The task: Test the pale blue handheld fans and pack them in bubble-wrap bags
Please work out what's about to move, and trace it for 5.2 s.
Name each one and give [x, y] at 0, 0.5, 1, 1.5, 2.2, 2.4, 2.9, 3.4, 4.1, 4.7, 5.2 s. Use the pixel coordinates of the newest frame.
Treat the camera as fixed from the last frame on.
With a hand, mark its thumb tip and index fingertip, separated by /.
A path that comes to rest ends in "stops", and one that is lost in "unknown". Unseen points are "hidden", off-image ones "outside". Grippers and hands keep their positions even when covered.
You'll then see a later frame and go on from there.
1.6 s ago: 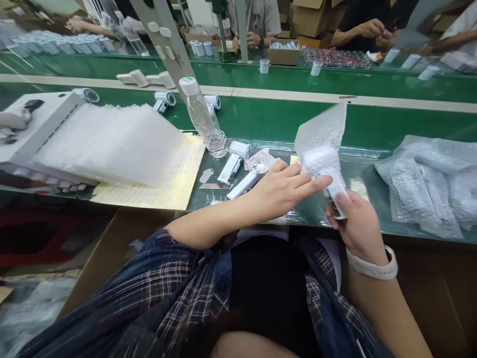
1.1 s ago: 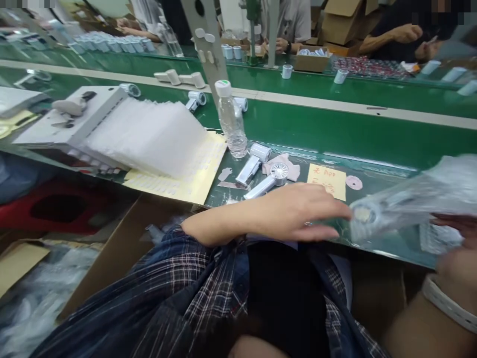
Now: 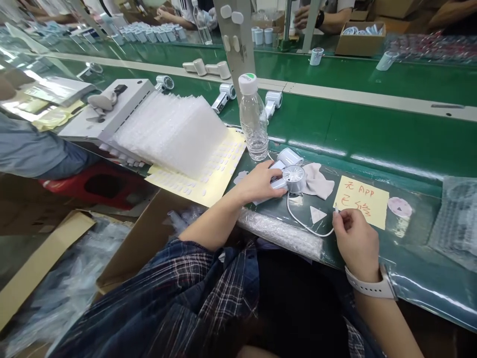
pale blue handheld fan: [287, 182] [294, 182] [292, 164] [284, 163] [279, 165] [277, 168] [278, 172] [275, 161] [300, 178] [313, 190] [319, 175]
pale blue handheld fan: [286, 161] [294, 163] [308, 154] [289, 152] [284, 156] [264, 156] [249, 155] hidden [283, 113] [273, 116] [369, 188]
white charging cable: [307, 228] [315, 228] [305, 224] [281, 224] [285, 234] [282, 227] [293, 240] [305, 239] stops
white wiping cloth: [317, 181] [317, 181] [317, 181] [317, 181] [317, 181] [317, 181] [317, 181] [324, 176] [333, 170] [281, 180] [281, 180]
left hand: [283, 192]/[280, 182] [290, 195]/[287, 185] [275, 152]/[304, 170] [249, 140]/[296, 174] [247, 145]/[292, 174] [249, 153]/[290, 180] [250, 163]/[294, 184] [250, 148]/[288, 182] [282, 166]/[309, 206] [289, 219]/[313, 194] [323, 203]/[317, 184]
right hand: [334, 213]/[339, 220] [343, 211]/[343, 205] [311, 216]/[311, 225] [294, 218]/[297, 232] [297, 217]/[294, 227] [303, 214]/[301, 224] [306, 216]/[304, 228] [325, 184]/[322, 187] [324, 166]/[318, 166] unknown

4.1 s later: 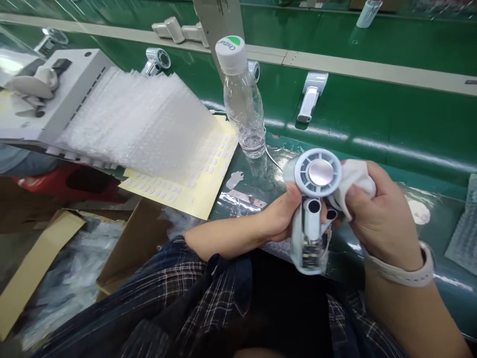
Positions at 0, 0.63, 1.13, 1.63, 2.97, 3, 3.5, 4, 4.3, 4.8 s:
pale blue handheld fan: [313, 204] [334, 223] [336, 194] [345, 198] [336, 198] [336, 198] [342, 206] [358, 223] [344, 211] [370, 226]
pale blue handheld fan: [337, 204] [345, 162] [416, 225] [390, 215] [395, 233] [398, 234] [389, 227] [399, 237] [407, 244] [431, 250]
white wiping cloth: [353, 184] [283, 186] stops
left hand: [288, 187]/[320, 228] [298, 262]/[326, 214] [342, 233]/[330, 197] [343, 246]/[335, 203] [342, 229]/[331, 198] [342, 229]/[331, 198] [334, 207]/[322, 196] [346, 270]/[349, 220] [336, 220]/[340, 218] [342, 262]/[336, 212]

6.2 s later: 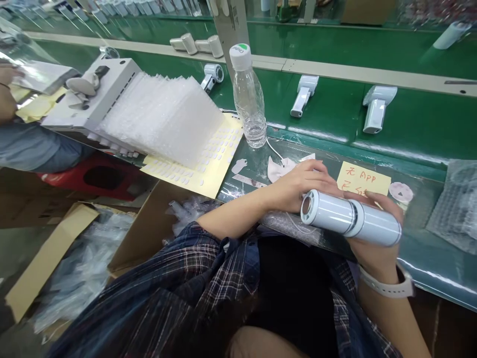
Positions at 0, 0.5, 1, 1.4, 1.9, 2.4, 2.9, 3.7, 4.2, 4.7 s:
pale blue handheld fan: [328, 210] [267, 139] [354, 176] [380, 176] [396, 184] stops
pale blue handheld fan: [375, 225] [391, 207] [407, 189] [406, 179] [424, 190] stops
pale blue handheld fan: [377, 107] [377, 107] [377, 107] [377, 107] [377, 107] [379, 109] [327, 142] [299, 137] [293, 141] [299, 150]
pale blue handheld fan: [304, 94] [304, 94] [304, 94] [304, 94] [387, 89] [404, 89] [351, 139] [311, 129] [300, 127] [310, 128]
white charging cable: [300, 228] [300, 228] [300, 228] [300, 228] [315, 222] [310, 213] [329, 225] [280, 208] [282, 215] [280, 210]
left hand: [330, 205]/[343, 200] [331, 120]/[328, 127] [364, 183]/[345, 139] [354, 120]/[349, 101] [400, 111]/[370, 110] [373, 129]/[373, 111] [327, 164]/[341, 161] [271, 118]/[304, 149] [263, 118]/[296, 153] [260, 133]/[300, 162]

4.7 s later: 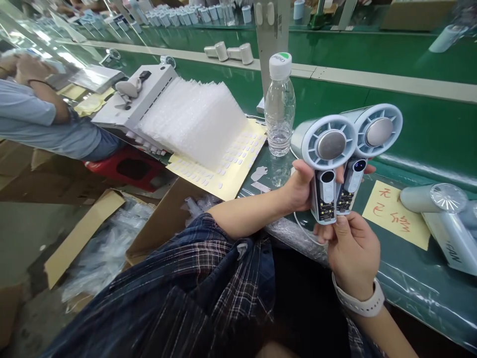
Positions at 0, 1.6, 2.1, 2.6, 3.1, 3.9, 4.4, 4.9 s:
pale blue handheld fan: [326, 164] [338, 227] [337, 170] [328, 169] [328, 171] [334, 177] [323, 160] hidden
pale blue handheld fan: [365, 152] [355, 240] [353, 181] [358, 176] [350, 174] [350, 176] [344, 169] hidden
white charging cable: [306, 232] [324, 239] stops
white wiping cloth: hidden [389, 213] [382, 211] [375, 208] [372, 204] [370, 207] [365, 219] [356, 202]
left hand: [296, 148]/[330, 180] [366, 206]/[345, 240] [308, 144]/[336, 202] [297, 154]/[334, 199] [295, 157]/[361, 191] [303, 161]/[340, 199] [296, 137]/[329, 187] unknown
right hand: [339, 212]/[333, 225] [359, 201]/[353, 193] unknown

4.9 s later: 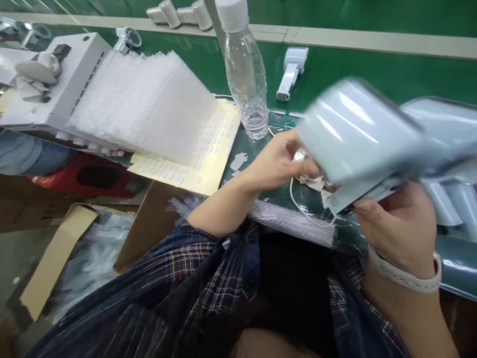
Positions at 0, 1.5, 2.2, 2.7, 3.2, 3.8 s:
pale blue handheld fan: hidden [334, 141] [340, 149] [342, 150] [379, 159] [353, 156]
pale blue handheld fan: hidden [395, 181] [400, 186] [401, 187] [413, 191] [433, 198]

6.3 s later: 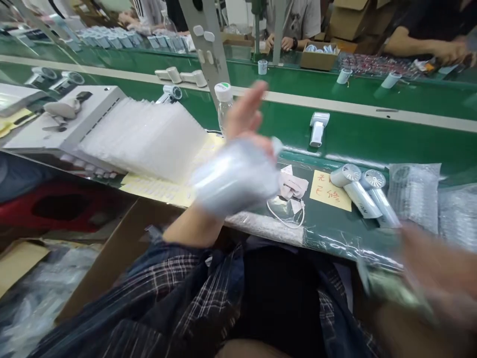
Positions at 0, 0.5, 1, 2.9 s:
pale blue handheld fan: [238, 177] [226, 125] [264, 151] [395, 197]
pale blue handheld fan: hidden hidden [467, 279] [418, 209]
pale blue handheld fan: [318, 128] [318, 128] [318, 128] [277, 167]
left hand: [286, 165]/[284, 142] [249, 178]/[262, 148] [308, 206]/[308, 174] unknown

